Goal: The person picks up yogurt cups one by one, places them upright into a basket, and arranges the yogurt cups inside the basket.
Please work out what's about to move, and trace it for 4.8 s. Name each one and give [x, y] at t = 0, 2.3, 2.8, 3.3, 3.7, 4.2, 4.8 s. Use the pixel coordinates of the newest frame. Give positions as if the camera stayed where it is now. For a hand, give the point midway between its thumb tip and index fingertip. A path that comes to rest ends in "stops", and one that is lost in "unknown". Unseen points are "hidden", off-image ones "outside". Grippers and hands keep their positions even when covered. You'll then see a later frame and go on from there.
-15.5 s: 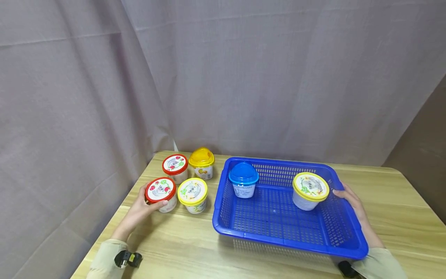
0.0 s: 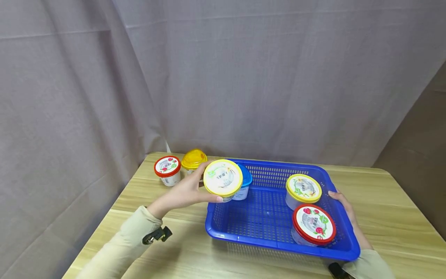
yogurt cup with flat yellow-rimmed lid: [223, 181] [248, 214] [247, 214] [246, 213] [251, 211] [266, 197] [275, 181]
left hand: [227, 179] [252, 210] [253, 210] [251, 209] [257, 208] [270, 195] [280, 180]

